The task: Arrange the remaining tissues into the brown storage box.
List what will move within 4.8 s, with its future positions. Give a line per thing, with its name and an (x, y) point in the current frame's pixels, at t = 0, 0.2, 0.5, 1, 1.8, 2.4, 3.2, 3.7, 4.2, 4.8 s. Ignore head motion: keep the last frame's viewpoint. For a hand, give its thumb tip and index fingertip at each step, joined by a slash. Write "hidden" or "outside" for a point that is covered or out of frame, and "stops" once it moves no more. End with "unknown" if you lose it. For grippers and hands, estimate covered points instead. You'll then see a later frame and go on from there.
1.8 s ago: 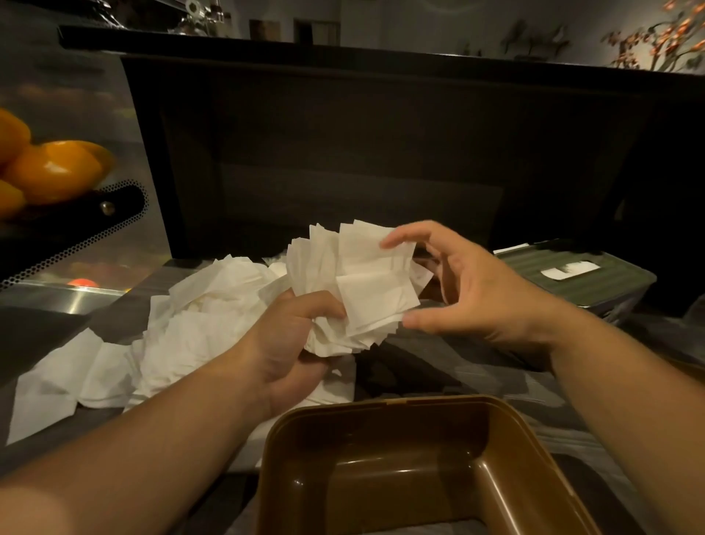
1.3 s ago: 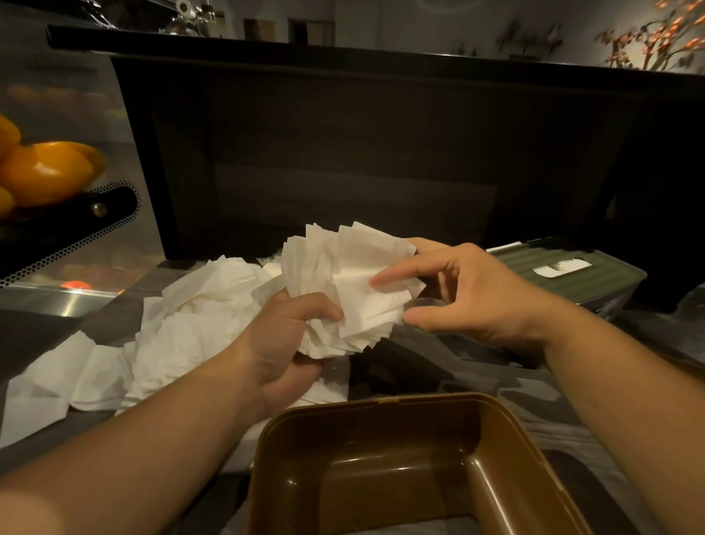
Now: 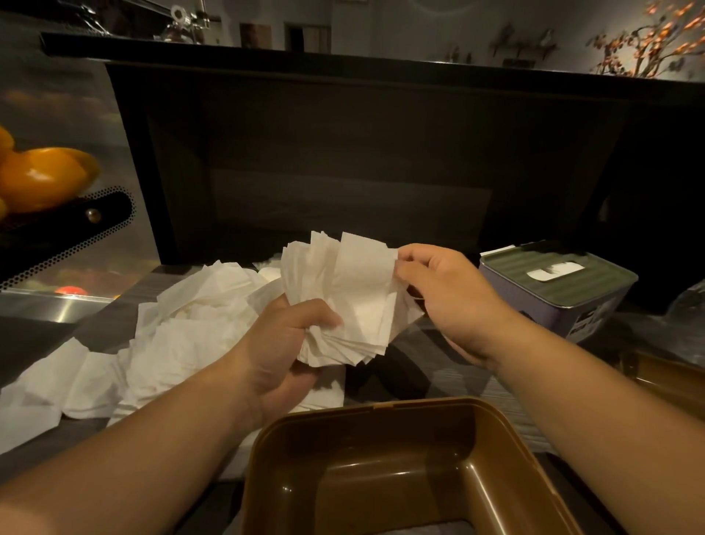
stack of white tissues: (342, 298) (335, 288) (338, 288) (348, 300) (325, 300) (358, 318) (360, 323) (359, 321) (355, 309) (349, 303)
left hand: (345, 316)/(348, 280) (333, 307)/(330, 268) (331, 309)/(337, 269) (349, 295)/(351, 272) (336, 294)/(326, 276) (365, 327)/(366, 300) (363, 338)/(372, 307) (358, 314)/(368, 296) (332, 284)/(357, 280) (319, 284)/(344, 273)
right hand: (395, 258)/(371, 266) (411, 251)/(393, 251) (382, 270)/(369, 259) (383, 270)/(371, 269) (439, 206)/(434, 200) (384, 252)/(375, 255) (422, 216)/(417, 215) (379, 260)/(379, 237) (381, 281)/(381, 269) (400, 270)/(386, 241)

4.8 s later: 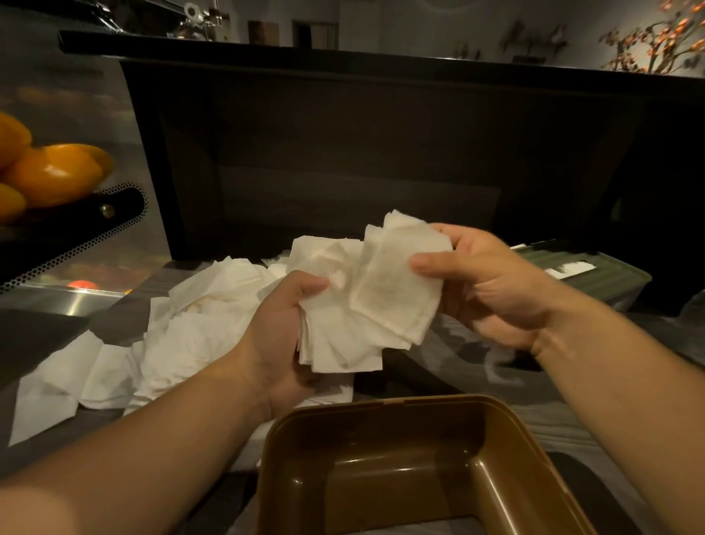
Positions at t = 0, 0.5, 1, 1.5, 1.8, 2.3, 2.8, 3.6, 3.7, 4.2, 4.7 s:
stack of white tissues: (358, 300) (365, 319) (360, 314) (358, 323) (374, 334) (408, 341) (399, 338) (405, 343) (404, 338) (403, 344) (407, 349)
left hand: (330, 281)/(353, 270) (358, 277)/(382, 284) (352, 289)/(357, 277) (379, 317)/(379, 287) (388, 349)/(367, 285) (421, 376)/(407, 299) (421, 379)/(403, 298) (401, 355)/(398, 305) (407, 358)/(395, 299) (421, 386)/(410, 303) (417, 378)/(411, 303)
right hand: (410, 268)/(396, 238) (377, 304)/(371, 260) (389, 305)/(379, 292) (374, 320)/(374, 296) (389, 338)/(375, 295) (423, 378)/(433, 287) (409, 354)/(384, 316) (410, 371)/(416, 294) (411, 363)/(419, 292) (415, 373)/(401, 308) (438, 309)/(423, 301)

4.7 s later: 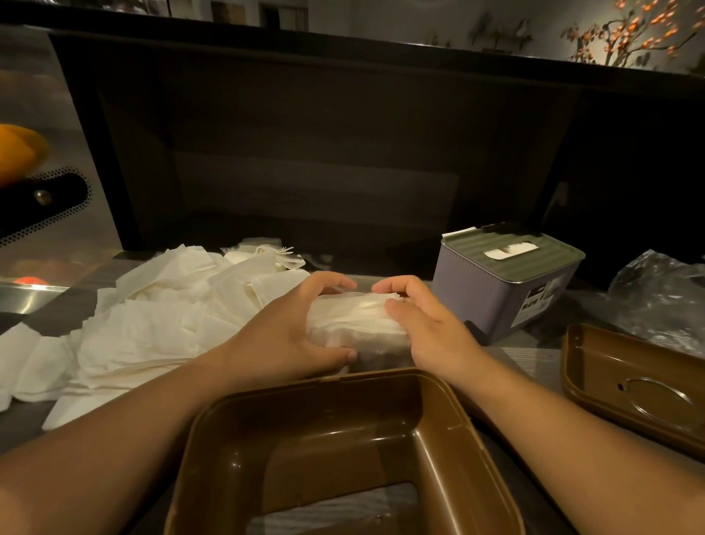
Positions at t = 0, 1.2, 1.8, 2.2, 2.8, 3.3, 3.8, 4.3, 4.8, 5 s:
stack of white tissues: (358, 328) (358, 327) (350, 243) (300, 295) (314, 306) (319, 310) (345, 293) (353, 319) stops
left hand: (366, 354)/(360, 283) (360, 344)/(354, 276) (347, 265)/(371, 301) (289, 255)/(326, 269) (295, 249)/(330, 268) (310, 262)/(341, 271) (328, 303)/(316, 252) (354, 336)/(342, 263) (358, 340)/(346, 312) (361, 346)/(345, 304)
right hand: (388, 289)/(374, 282) (374, 349)/(375, 277) (359, 263)/(365, 212) (309, 335)/(300, 274) (344, 270)/(320, 280) (336, 266)/(333, 234) (364, 293)/(364, 256) (366, 336)/(368, 275) (371, 329)/(372, 271) (371, 340)/(379, 271)

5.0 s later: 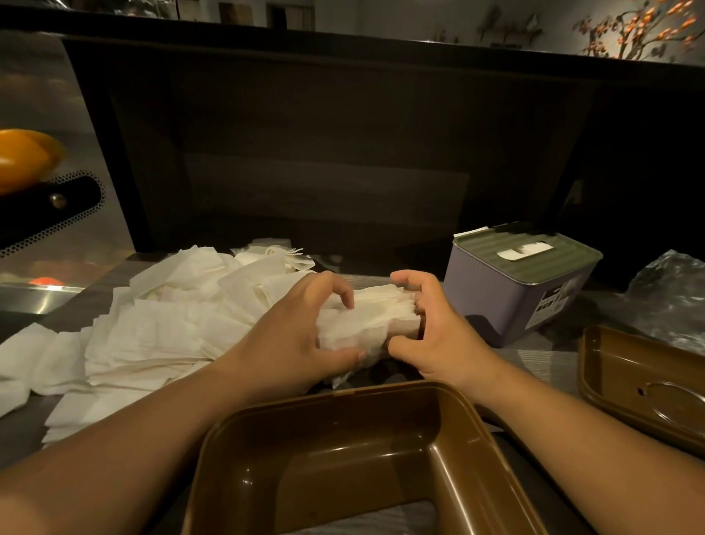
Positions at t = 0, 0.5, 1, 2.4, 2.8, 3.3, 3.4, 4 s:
stack of white tissues: (368, 322) (367, 321) (367, 310) (296, 499) (293, 457) (295, 480) stops
stack of white tissues: hidden hidden hidden hidden hidden (109, 415) (98, 426) (144, 411)
left hand: (373, 350)/(356, 307) (371, 350)/(363, 278) (352, 320)/(349, 267) outside/(272, 478) outside (84, 434)/(78, 385) (90, 468)/(82, 394) (118, 416)/(108, 400)
right hand: (382, 343)/(390, 274) (382, 336)/(387, 272) (392, 306)/(399, 264) (260, 487)/(338, 530) (294, 495)/(275, 513) (100, 438)/(94, 373) (106, 473)/(94, 393) (173, 429)/(119, 386)

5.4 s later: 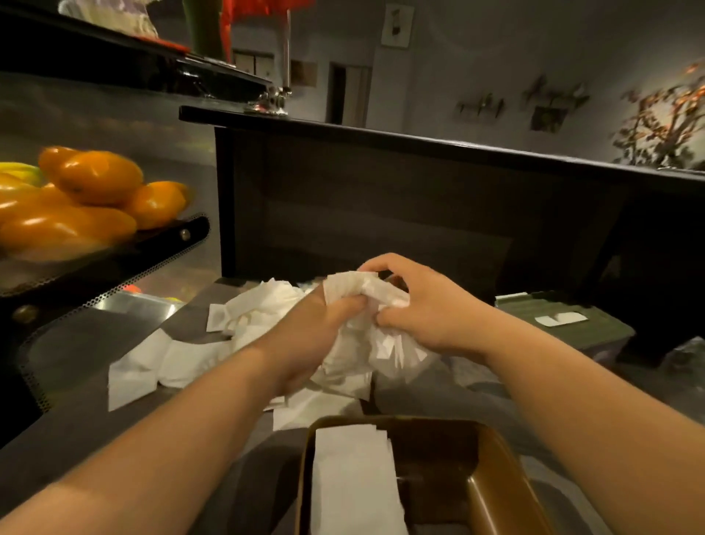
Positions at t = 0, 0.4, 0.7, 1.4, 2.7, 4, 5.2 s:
stack of white tissues: (372, 322) (382, 339) (378, 347) (374, 336) (375, 360) (401, 358) (407, 373)
left hand: (372, 283)/(375, 279) (371, 305)/(361, 291) (355, 308)/(357, 308) (348, 292)/(380, 303) (390, 349)/(388, 335) (393, 350)/(388, 325) (408, 388)/(408, 343)
right hand: (368, 313)/(356, 272) (371, 326)/(377, 319) (390, 329)/(384, 330) (380, 316)/(376, 307) (470, 238)/(457, 238) (428, 358)/(425, 331) (427, 388)/(422, 343)

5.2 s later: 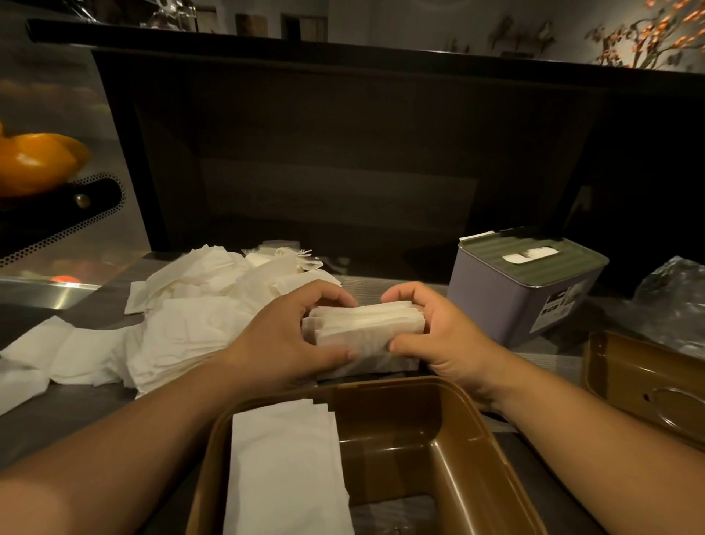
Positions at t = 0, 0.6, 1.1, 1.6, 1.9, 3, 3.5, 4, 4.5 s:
stack of white tissues: (363, 335) (364, 335) (366, 321) (300, 372) (278, 422) outside (285, 502) stops
stack of white tissues: hidden hidden hidden hidden hidden (145, 355) (145, 355) (170, 346) (253, 277)
left hand: (361, 352)/(356, 299) (355, 342)/(352, 299) (355, 317)/(352, 282) (306, 370)/(329, 351) (276, 425)/(296, 366) outside/(306, 505) (189, 374)/(164, 312) (205, 375)/(183, 328) (203, 267)/(173, 224)
right hand: (384, 349)/(376, 299) (383, 350)/(375, 296) (385, 322)/(388, 274) (298, 306)/(287, 261) (284, 406)/(287, 431) (276, 468)/(241, 450) (212, 354)/(198, 318) (227, 361)/(194, 326) (263, 266)/(248, 248)

